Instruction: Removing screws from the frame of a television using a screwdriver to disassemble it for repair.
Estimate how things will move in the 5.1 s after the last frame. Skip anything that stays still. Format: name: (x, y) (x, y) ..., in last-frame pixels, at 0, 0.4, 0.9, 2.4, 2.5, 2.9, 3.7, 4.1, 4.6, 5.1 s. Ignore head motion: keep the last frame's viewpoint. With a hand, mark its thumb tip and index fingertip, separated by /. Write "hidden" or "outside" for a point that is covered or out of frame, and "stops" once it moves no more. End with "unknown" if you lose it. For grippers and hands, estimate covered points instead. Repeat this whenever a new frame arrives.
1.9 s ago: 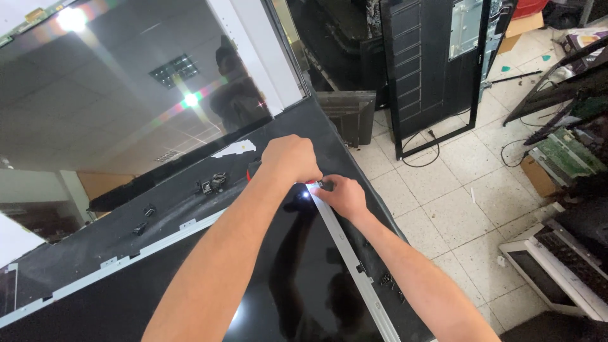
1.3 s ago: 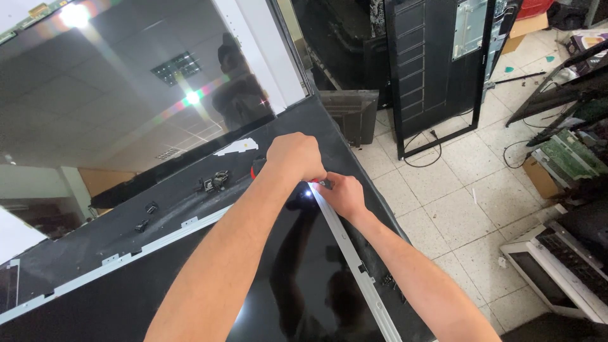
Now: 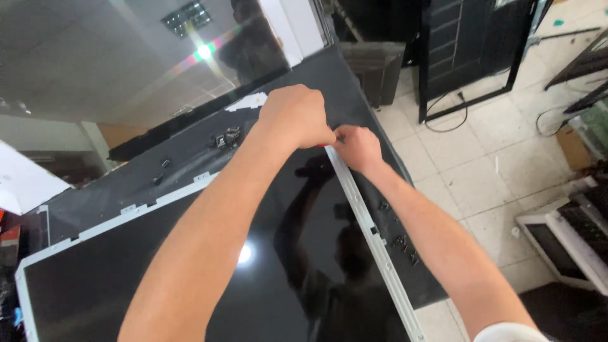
red and black cordless screwdriver: (313, 158) (328, 190) (336, 191) (311, 191) (310, 192) (314, 195) (319, 196) (345, 236) (380, 287) (382, 286)
left hand: (322, 134)/(308, 136) (344, 195)/(325, 198) (349, 199)/(336, 200) (352, 195)/(356, 196) (352, 194)/(355, 195) (359, 198)/(361, 194) (364, 199)/(361, 198) (376, 239)/(361, 237) (389, 298)/(370, 308) (388, 296)/(371, 305)
right hand: (331, 143)/(333, 139) (361, 136)/(356, 141) (366, 186)/(364, 198) (366, 201)/(391, 206) (364, 200)/(390, 205) (362, 196)/(388, 201) (360, 199)/(382, 205) (359, 194)/(367, 195) (401, 210)/(399, 212) (395, 280)/(393, 270)

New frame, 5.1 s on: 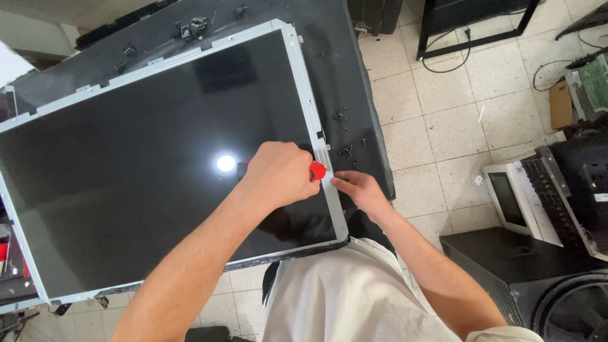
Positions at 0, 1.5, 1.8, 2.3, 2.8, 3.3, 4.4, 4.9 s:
red and black cordless screwdriver: (306, 171) (281, 168) (279, 170) (279, 175) (280, 175) (280, 173) (314, 244) (316, 246)
left hand: (310, 180)/(292, 185) (325, 170)/(314, 187) (324, 170)/(315, 189) (325, 171)/(319, 189) (328, 169)/(323, 187) (326, 170)/(321, 188) (328, 257)/(312, 244) (328, 262)/(315, 240)
right hand: (331, 179)/(335, 175) (335, 181)/(341, 168) (337, 174)/(345, 183) (338, 176)/(349, 182) (340, 175)/(350, 183) (342, 175)/(352, 183) (331, 172)/(330, 169) (330, 172)/(329, 168)

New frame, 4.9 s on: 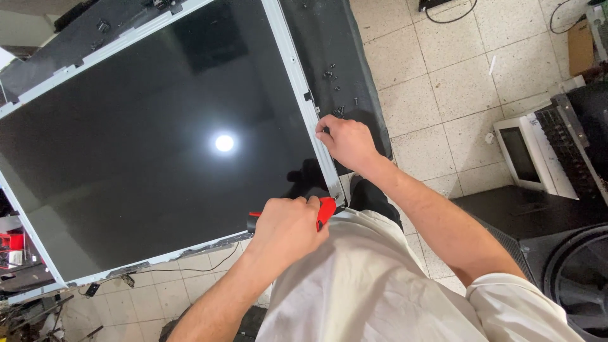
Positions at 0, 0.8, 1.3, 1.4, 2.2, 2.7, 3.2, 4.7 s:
red and black cordless screwdriver: (310, 212) (301, 221) (294, 211) (294, 213) (317, 212) (298, 222) (324, 221) (226, 281)
left hand: (323, 227)/(310, 206) (333, 225)/(328, 223) (327, 217)/(326, 217) (322, 221)/(321, 224) (321, 226)/(322, 208) (328, 229)/(328, 222) (355, 204)/(344, 190) (233, 290)/(219, 299)
right hand: (322, 136)/(321, 132) (337, 142)/(337, 138) (291, 136)/(293, 137) (293, 136)/(293, 135) (348, 201)/(342, 195) (348, 200)/(348, 196) (332, 212)/(329, 196) (386, 179)/(388, 177)

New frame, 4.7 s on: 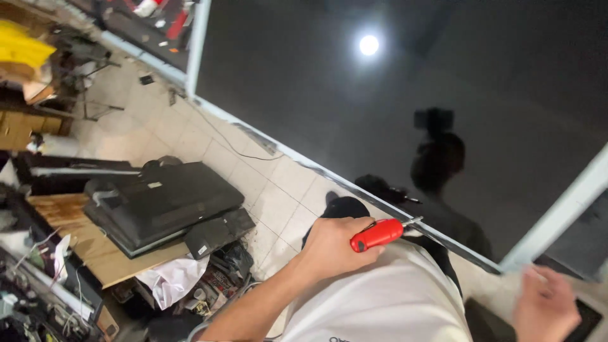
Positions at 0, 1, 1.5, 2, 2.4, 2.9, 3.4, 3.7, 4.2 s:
red and black cordless screwdriver: (377, 235) (185, 127) (187, 122) (184, 112) stops
left hand: (374, 247)/(359, 244) (188, 133)/(183, 127) (186, 128)/(185, 123) (176, 126)/(182, 106) (184, 123)/(186, 109) stops
right hand: (532, 272)/(533, 271) (223, 131)/(225, 127) (214, 111)/(212, 115) (218, 114)/(217, 122) (225, 116)/(227, 114) (225, 111)/(227, 115) (228, 113)/(233, 117) stops

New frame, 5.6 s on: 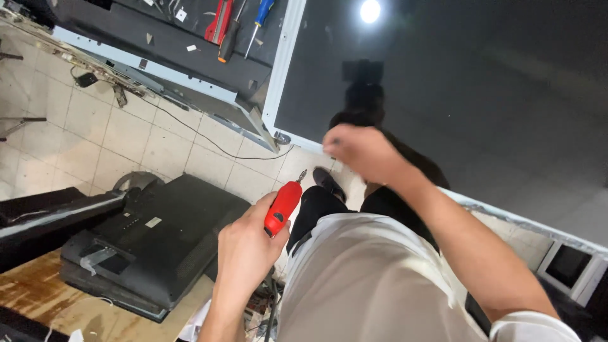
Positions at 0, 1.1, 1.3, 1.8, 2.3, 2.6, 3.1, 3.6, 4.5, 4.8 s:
red and black cordless screwdriver: (283, 207) (472, 245) (475, 249) (473, 247) (486, 241) (484, 242) (478, 240) (480, 240) (483, 241) (488, 243)
left hand: (282, 225)/(277, 195) (465, 266)/(465, 232) (470, 271)/(468, 236) (468, 268)/(465, 235) (474, 264)/(478, 228) (473, 255)/(481, 226) (473, 256)/(474, 226) (473, 255)/(476, 225) (475, 257)/(479, 229) (482, 257)/(485, 233)
right hand: (332, 148)/(328, 154) (486, 214)/(482, 208) (480, 215)/(471, 213) (480, 219)/(470, 214) (489, 219)/(489, 215) (475, 212)/(476, 221) (463, 210)/(460, 213) (462, 211)/(458, 212) (459, 207)/(463, 212) (459, 208)/(462, 212)

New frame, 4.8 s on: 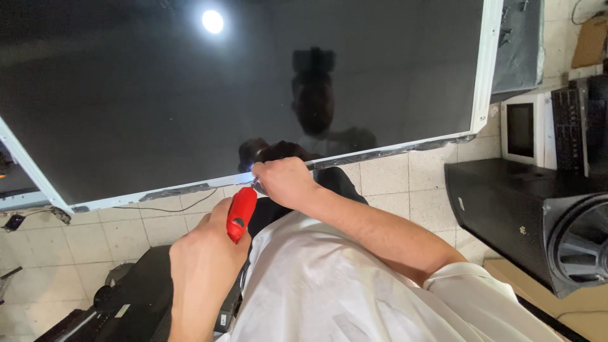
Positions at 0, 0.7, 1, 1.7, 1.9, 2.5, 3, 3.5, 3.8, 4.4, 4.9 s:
red and black cordless screwdriver: (240, 213) (186, 243) (181, 239) (339, 204) (377, 196) (324, 168) (408, 185) (407, 183) (414, 181) (430, 181) (426, 181)
black tape strip: (404, 149) (404, 149) (404, 149) (417, 152) (427, 154) (365, 166) (352, 171) (364, 164) (372, 161) (408, 160) (408, 160)
left hand: (236, 229)/(233, 205) (187, 262)/(184, 229) (179, 259)/(178, 226) (335, 223)/(337, 186) (371, 216)/(375, 178) (339, 190)/(313, 153) (393, 203)/(405, 164) (397, 202)/(404, 164) (404, 200)/(409, 165) (408, 201)/(430, 165) (400, 211)/(427, 165)
right hand: (266, 178)/(269, 180) (258, 179)/(261, 180) (270, 202)/(282, 205) (465, 137)/(474, 163) (464, 150)/(473, 170) (311, 202)/(332, 205) (319, 200)/(321, 211) (347, 193)/(350, 195) (371, 187)/(376, 185) (415, 154)/(417, 157) (415, 155)/(413, 154)

